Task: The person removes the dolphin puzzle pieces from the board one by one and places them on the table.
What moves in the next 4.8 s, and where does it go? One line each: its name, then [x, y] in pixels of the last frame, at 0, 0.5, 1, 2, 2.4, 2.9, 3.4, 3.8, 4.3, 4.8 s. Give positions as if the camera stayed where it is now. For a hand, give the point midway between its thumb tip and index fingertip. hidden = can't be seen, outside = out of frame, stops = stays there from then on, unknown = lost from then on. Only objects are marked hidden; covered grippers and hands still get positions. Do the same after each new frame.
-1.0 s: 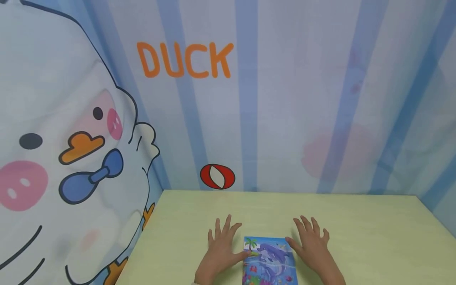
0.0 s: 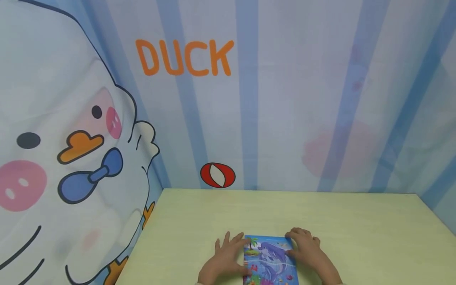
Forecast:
blue corner puzzle piece with purple tab: [284, 245] [284, 245] [284, 245] [282, 245] [281, 246] [281, 247] [281, 247] [287, 245] [297, 243] [308, 242]
right hand: [280, 237] [280, 240] [280, 238] [279, 239] [279, 239] [279, 240] [278, 241] [285, 240] [293, 238] [304, 237]

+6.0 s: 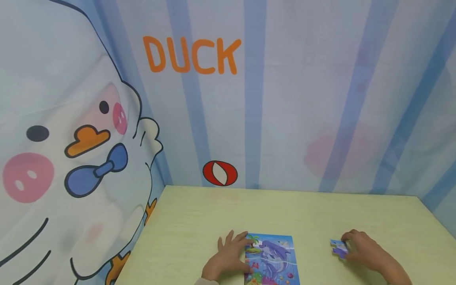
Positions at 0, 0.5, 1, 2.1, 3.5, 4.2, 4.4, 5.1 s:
right hand: [334, 241] [334, 242] [334, 242] [311, 227] [280, 235] [275, 239] stops

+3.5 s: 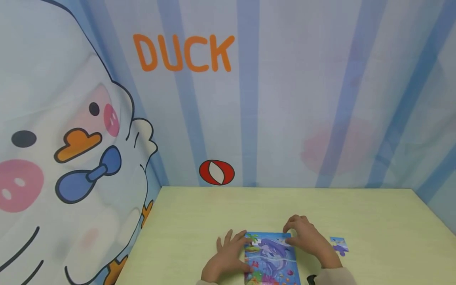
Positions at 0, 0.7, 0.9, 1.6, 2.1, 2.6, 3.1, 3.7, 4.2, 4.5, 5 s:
puzzle piece with purple dolphin head: [268, 241] [268, 241] [268, 241] [268, 241] [268, 241] [268, 241] [269, 240] [276, 237] [287, 236] [295, 236] [306, 235]
right hand: [279, 231] [274, 236] [273, 237] [271, 236] [272, 235] [273, 233] [273, 233] [279, 233] [289, 232] [297, 232] [307, 232]

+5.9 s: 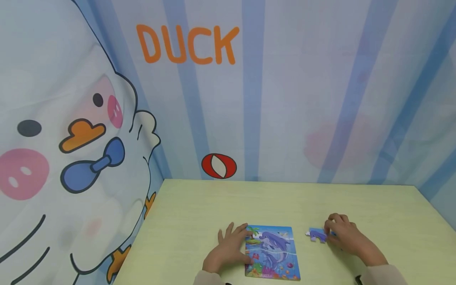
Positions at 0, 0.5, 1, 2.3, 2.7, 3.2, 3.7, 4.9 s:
right hand: [318, 229] [318, 231] [316, 229] [286, 223] [278, 225] [269, 230] [260, 233] [257, 235]

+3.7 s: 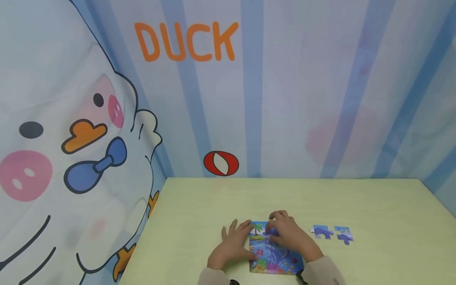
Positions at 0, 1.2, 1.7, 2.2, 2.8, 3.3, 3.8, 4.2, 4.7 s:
puzzle piece with palm tree: [258, 231] [258, 231] [257, 230] [260, 231] [269, 229] [279, 227] [289, 225] [301, 227] [302, 229]
right hand: [264, 229] [261, 231] [261, 231] [264, 228] [271, 225] [280, 224] [290, 224] [301, 225] [303, 225]

